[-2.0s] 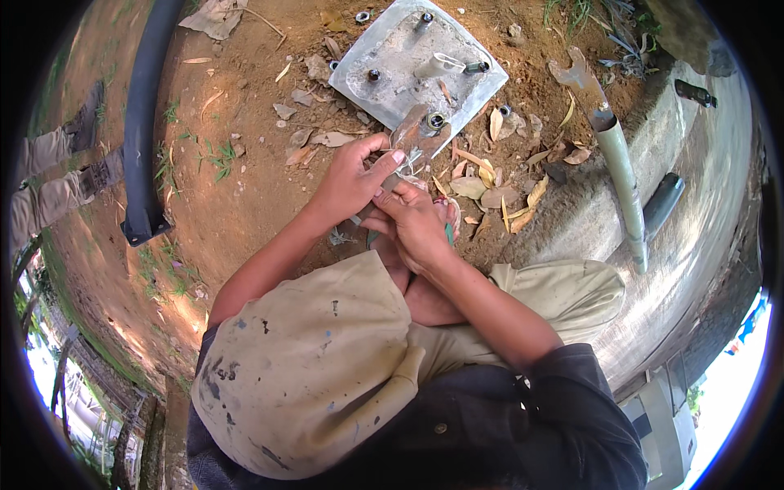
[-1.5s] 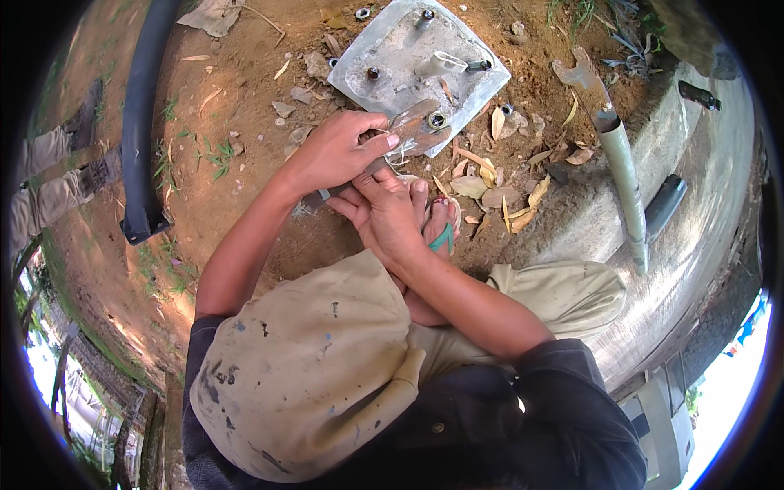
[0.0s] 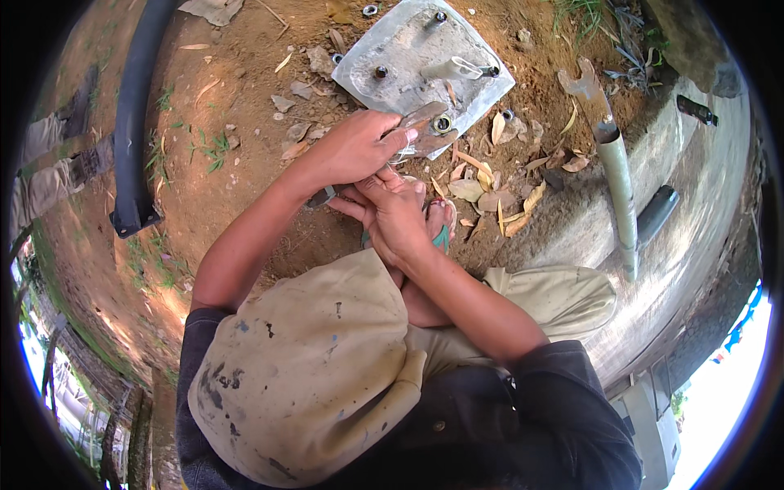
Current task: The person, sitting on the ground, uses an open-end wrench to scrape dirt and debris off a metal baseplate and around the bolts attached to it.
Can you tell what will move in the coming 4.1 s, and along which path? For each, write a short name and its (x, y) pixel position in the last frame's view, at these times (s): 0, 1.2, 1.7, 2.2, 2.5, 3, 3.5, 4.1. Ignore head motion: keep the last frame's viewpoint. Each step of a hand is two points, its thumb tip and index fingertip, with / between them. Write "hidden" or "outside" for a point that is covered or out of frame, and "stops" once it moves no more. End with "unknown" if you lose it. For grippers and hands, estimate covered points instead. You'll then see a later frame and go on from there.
flat rusty open-end wrench: (386, 149) (494, 142) (490, 209) (482, 182) (489, 169) (482, 177) (455, 159) (415, 202)
pale plastic string: (402, 147) (480, 166) (460, 219) (434, 213) (419, 213) (343, 202) (379, 187) (351, 238)
left hand: (411, 133)/(384, 141) (445, 193)/(457, 185) (465, 197)/(469, 198) (412, 169)/(426, 188) (375, 169)/(384, 190) (268, 180)/(275, 180) (395, 212)/(387, 147) (338, 226)/(338, 225)
right hand: (357, 172)/(348, 164) (522, 155)/(539, 172) (497, 236)/(484, 252) (485, 203)/(470, 214) (489, 186)/(473, 194) (457, 188)/(458, 173) (423, 171)/(429, 154) (385, 235)/(398, 203)

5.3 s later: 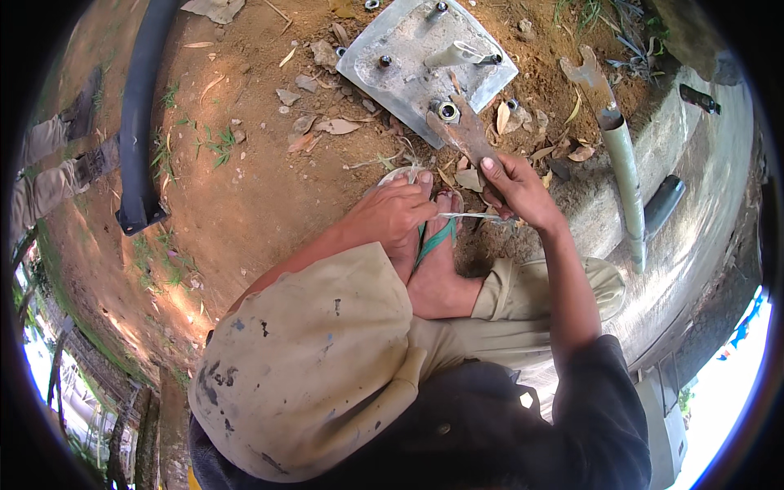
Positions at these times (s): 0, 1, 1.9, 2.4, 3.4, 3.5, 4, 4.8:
flat rusty open-end wrench: (480, 152) (401, 161) (446, 195) (399, 162) (410, 158) (420, 162) (452, 191) (380, 124)
pale plastic string: (463, 216) (344, 160) (398, 181) (360, 151) (349, 136) (342, 150) (399, 171) (318, 95)
left hand: (418, 216)/(427, 210) (320, 155)/(328, 143) (355, 177)/(371, 165) (329, 160)/(346, 143) (300, 134)/(312, 118) (308, 138)/(318, 124) (365, 170)/(372, 163) (275, 121)/(284, 101)
right hand: (479, 166)/(480, 184) (388, 170)/(371, 161) (444, 201)/(427, 197) (384, 168)/(374, 149) (393, 163)/(380, 152) (407, 169)/(393, 162) (447, 201)/(430, 196) (366, 121)/(366, 98)

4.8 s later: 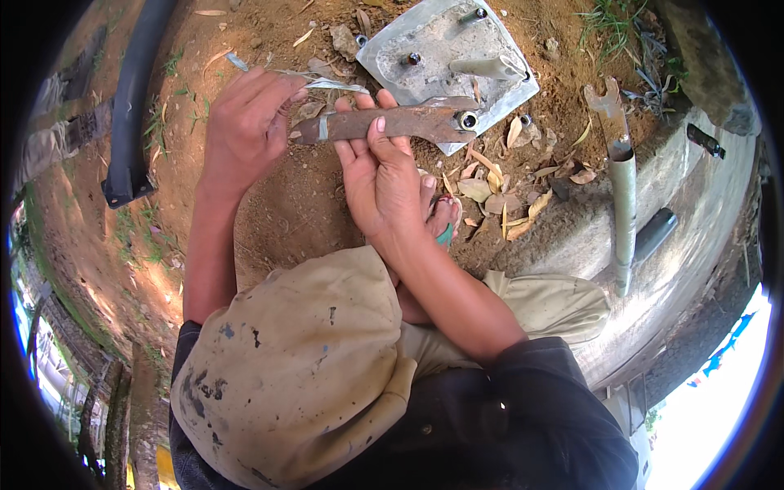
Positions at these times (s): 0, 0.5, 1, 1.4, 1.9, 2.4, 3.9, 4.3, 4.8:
flat rusty open-end wrench: (392, 122) (444, 180) (434, 199) (405, 146) (398, 141) (432, 171) (461, 177) (459, 205) (430, 174)
pale plastic string: (333, 85) (364, 160) (383, 157) (355, 109) (353, 104) (360, 145) (392, 167) (413, 207) (383, 154)
left hand: (283, 105)/(297, 86) (314, 132)/(331, 123) (343, 148)/(358, 139) (307, 119)/(329, 101) (304, 115)/(326, 98) (317, 117)/(334, 108) (348, 148)/(357, 142) (403, 186)/(390, 177) (368, 137)/(352, 134)
right hand: (380, 118)/(380, 94) (440, 181)/(426, 179) (425, 215)/(415, 193) (385, 156)/(384, 131) (379, 146)/(379, 122) (420, 180)/(413, 164) (459, 177)/(446, 175) (457, 201)/(443, 201) (428, 177)/(416, 167)

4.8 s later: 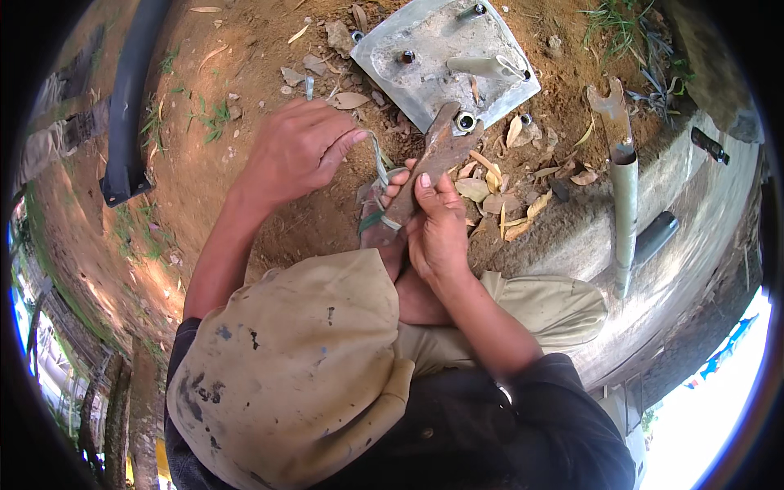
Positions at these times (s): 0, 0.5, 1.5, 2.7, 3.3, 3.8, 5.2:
flat rusty open-end wrench: (425, 174) (454, 209) (420, 198) (551, 188) (544, 187) stops
pale plastic string: (377, 153) (392, 218) (378, 169) (488, 174) stops
steel hex nut: (466, 122) (463, 120) (463, 120) (459, 121) (448, 120) (442, 118) (439, 118)
left hand: (360, 137)/(344, 135) (385, 172)/(376, 165) (370, 149)/(354, 147) (444, 143)/(465, 103) (441, 132)/(449, 103) (441, 130)/(444, 104) (436, 128)/(443, 101)
right hand: (423, 177)/(411, 166) (454, 212)/(440, 210) (417, 199)/(403, 191) (550, 202)/(547, 208) (543, 193)/(539, 197) (539, 196)/(536, 199) (537, 196)/(535, 197)

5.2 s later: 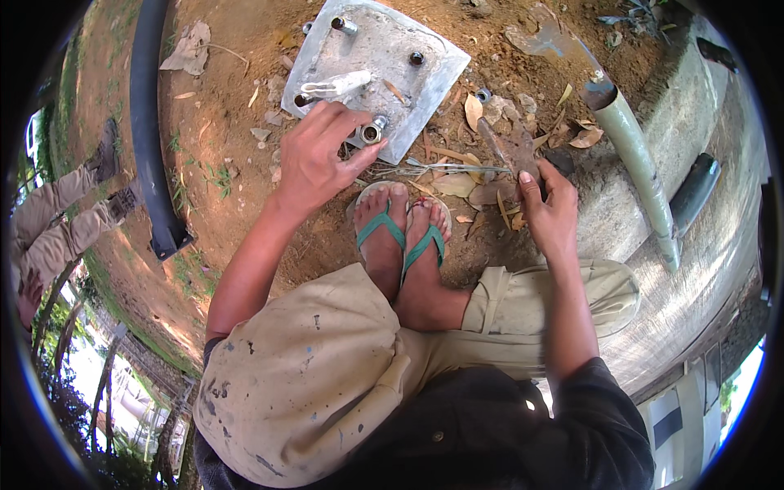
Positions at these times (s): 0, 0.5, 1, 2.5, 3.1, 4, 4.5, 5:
steel hex nut: (370, 134) (361, 160) (396, 149) stops
left hand: (374, 143)/(365, 117) (373, 169)/(357, 151) (403, 160)/(385, 140) (363, 140)/(370, 117) (342, 118)/(379, 119) (417, 198)/(379, 132) (366, 171)/(360, 120) (376, 183)/(393, 137)

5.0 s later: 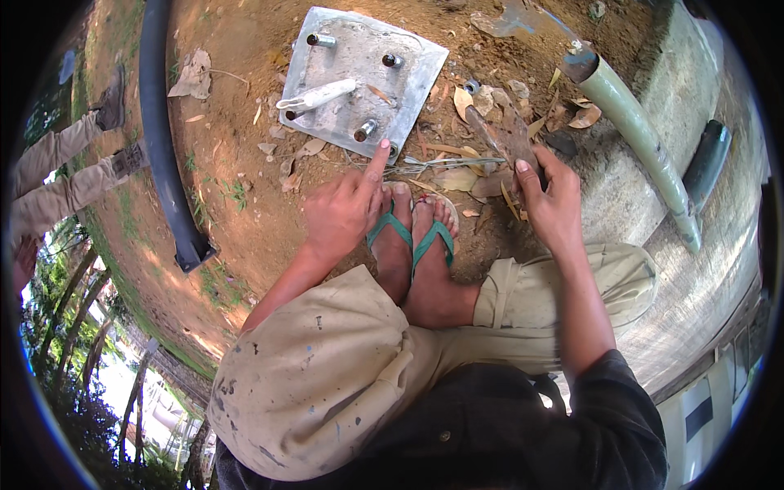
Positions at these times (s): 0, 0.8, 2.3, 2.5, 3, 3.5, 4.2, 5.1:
left hand: (377, 185)/(384, 139) (354, 166)/(369, 116) (371, 106)/(387, 49) (385, 104)/(388, 54) (416, 98)/(396, 46) (399, 110)/(366, 51) (451, 111)/(365, 71) (453, 102)/(362, 69)

